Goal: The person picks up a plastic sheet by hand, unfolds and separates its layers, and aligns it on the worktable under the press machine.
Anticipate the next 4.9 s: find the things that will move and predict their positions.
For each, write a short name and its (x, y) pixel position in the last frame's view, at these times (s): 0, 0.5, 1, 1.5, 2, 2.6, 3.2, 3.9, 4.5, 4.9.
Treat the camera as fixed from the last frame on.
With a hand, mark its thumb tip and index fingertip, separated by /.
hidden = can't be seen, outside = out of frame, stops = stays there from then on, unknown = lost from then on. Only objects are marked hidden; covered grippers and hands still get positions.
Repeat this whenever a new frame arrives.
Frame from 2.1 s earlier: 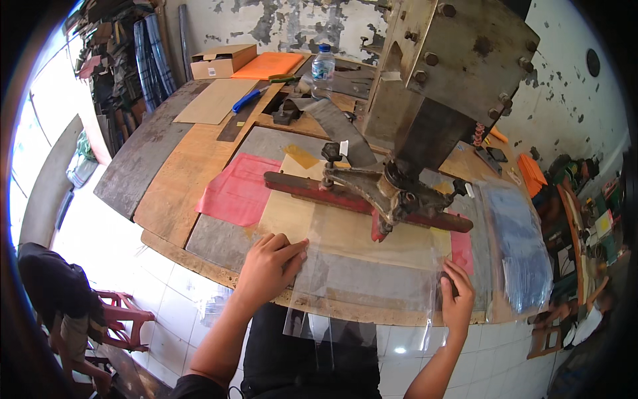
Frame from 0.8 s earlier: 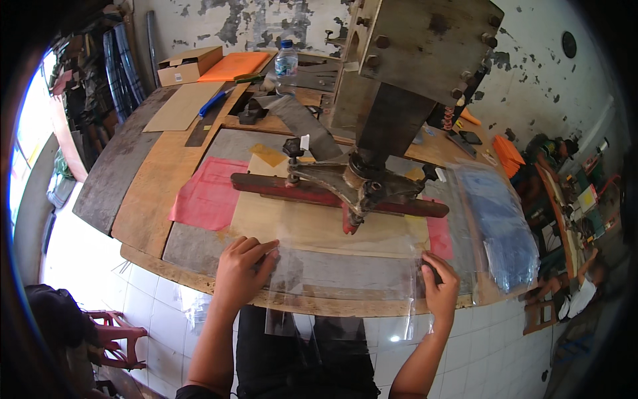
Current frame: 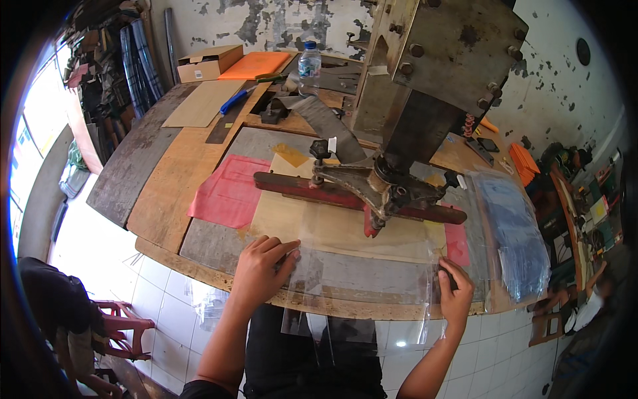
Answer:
clear plastic sheet: (363, 281) (364, 281) (366, 281) (366, 275) (370, 289) (358, 292) (353, 293) stops
left hand: (295, 255)/(296, 244) (295, 255)/(296, 244) (298, 257)/(297, 244) (299, 258)/(297, 242) (301, 266)/(294, 236) (286, 264)/(276, 225) (282, 260)/(271, 223) (286, 265)/(274, 223) (286, 262)/(276, 228) (283, 254)/(278, 227)
right hand: (441, 272)/(443, 262) (442, 271)/(444, 261) (441, 268)/(445, 255) (436, 244)/(438, 233) (452, 280)/(458, 263) (442, 279)/(449, 265) (435, 281)/(442, 265) stops

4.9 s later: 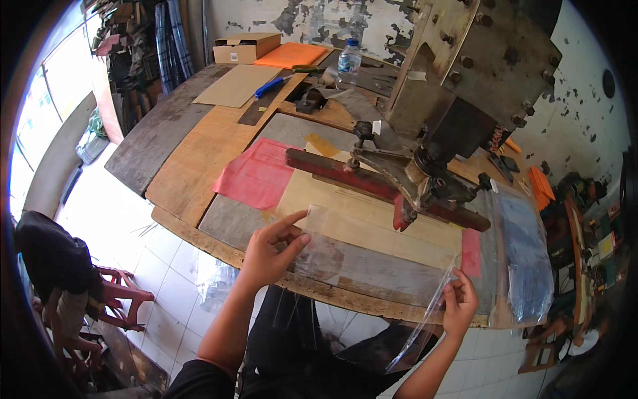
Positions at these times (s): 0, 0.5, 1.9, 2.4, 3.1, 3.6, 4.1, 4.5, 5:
clear plastic sheet: (367, 287) (367, 287) (367, 287) (367, 287) (366, 289) (474, 285) (469, 356) (434, 398) outside
left hand: (306, 240)/(304, 213) (305, 237)/(309, 218) (304, 240)/(303, 210) (305, 240)/(303, 212) (306, 238)/(302, 206) (360, 376)/(357, 355) (386, 388)/(379, 374) (350, 389)/(346, 394) outside
right hand: (446, 284)/(454, 270) (446, 282)/(453, 270) (446, 283)/(453, 271) (446, 283)/(452, 270) (450, 291)/(457, 271) (522, 365)/(533, 352) outside/(525, 392) outside (458, 389)/(467, 385)

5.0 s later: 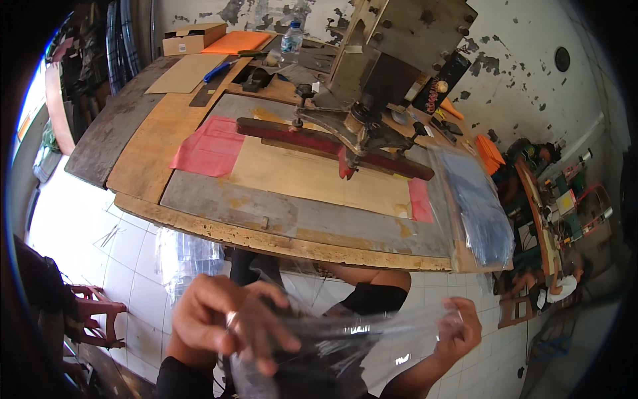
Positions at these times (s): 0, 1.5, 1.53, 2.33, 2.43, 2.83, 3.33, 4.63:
clear plastic sheet: (344, 344) (341, 298) (341, 298) (342, 303) (339, 301) (338, 297) (335, 295) (354, 282)
left hand: (228, 354)/(246, 358) (319, 278)/(323, 296) (319, 278)/(323, 296) (346, 300)/(353, 306) (349, 304)/(357, 307) (346, 302)/(356, 301) (343, 301)/(349, 289) (288, 258)/(275, 244)
right hand: (440, 322)/(447, 318) (385, 293)/(384, 294) (386, 293)/(385, 294) (377, 309)/(383, 279) (351, 314)/(365, 278) (348, 307)/(357, 279) (353, 294)/(357, 280) (443, 257)/(439, 255)

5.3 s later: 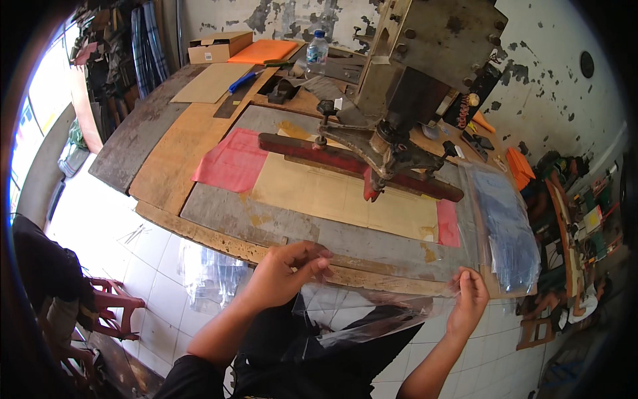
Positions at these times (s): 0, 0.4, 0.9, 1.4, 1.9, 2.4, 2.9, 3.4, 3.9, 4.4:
clear plastic sheet: (377, 304) (363, 293) (349, 281) (350, 281) (347, 271) (350, 263) stops
left hand: (325, 263)/(326, 255) (309, 233)/(309, 236) (293, 218)/(296, 222) (292, 214)/(293, 211) (301, 209)/(307, 196) (314, 230)/(314, 200) (308, 220)/(321, 204) (306, 219)/(315, 205) (303, 221)/(311, 203) (303, 230)/(311, 209)
right hand: (465, 272)/(461, 270) (447, 251)/(442, 251) (430, 248)/(428, 247) (428, 240)/(426, 240) (416, 223)/(420, 220) (417, 229)/(415, 223) (407, 248)/(413, 238) (405, 250)/(413, 243) (405, 251)/(411, 241) (409, 256)/(415, 244)

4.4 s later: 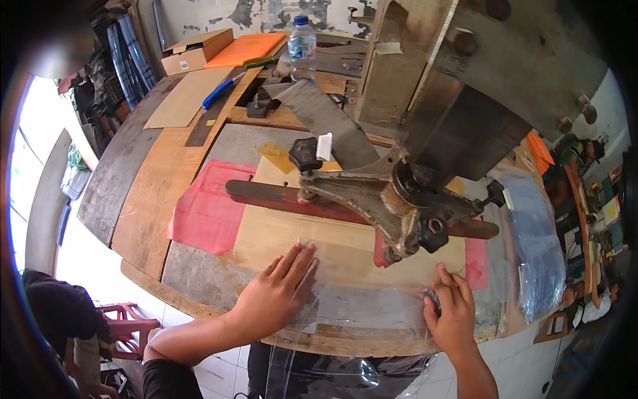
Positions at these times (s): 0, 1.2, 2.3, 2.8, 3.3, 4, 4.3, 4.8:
clear plastic sheet: (359, 324) (367, 311) (365, 310) (365, 311) (365, 311) (362, 307) (366, 304) (369, 304)
left hand: (301, 289)/(308, 263) (309, 277)/(317, 243) (303, 275)/(311, 241) (294, 275)/(306, 243) (291, 274)/(305, 239) (289, 267)/(303, 235) (287, 277)/(297, 251) (274, 302)/(276, 281)
right hand: (428, 303)/(437, 290) (438, 282)/(445, 264) (439, 285)/(443, 259) (430, 278)/(437, 265) (428, 277)/(436, 265) (428, 273)/(436, 262) (437, 287)/(442, 266) (467, 297)/(472, 287)

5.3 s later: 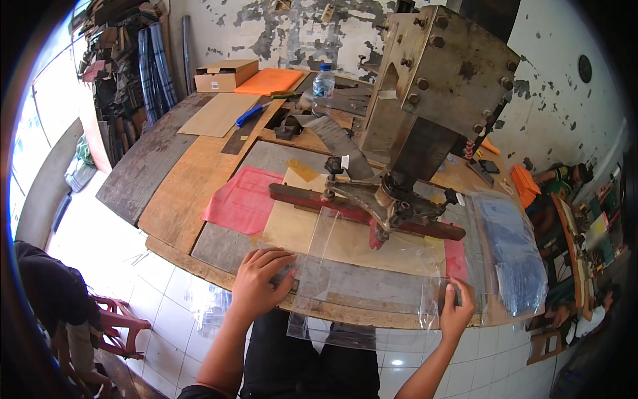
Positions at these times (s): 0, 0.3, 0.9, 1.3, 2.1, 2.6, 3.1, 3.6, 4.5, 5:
clear plastic sheet: (368, 282) (370, 282) (370, 283) (370, 283) (367, 284) (368, 284) (368, 292) (368, 291) (381, 297) (392, 306)
left hand: (291, 274)/(292, 258) (291, 273)/(292, 258) (289, 272)/(291, 259) (287, 272)/(289, 259) (292, 271)/(290, 255) (330, 251)/(323, 215) (325, 264)/(324, 240) (321, 267)/(323, 240) (325, 274)/(319, 260) (330, 318)/(328, 290)
right hand: (452, 286)/(454, 281) (450, 287)/(452, 283) (450, 287)/(452, 284) (449, 286)/(451, 283) (452, 285)/(453, 283) (445, 275)/(455, 259) (431, 276)/(440, 257) (430, 278)/(436, 260) (453, 292)/(459, 283) (454, 322)/(465, 320)

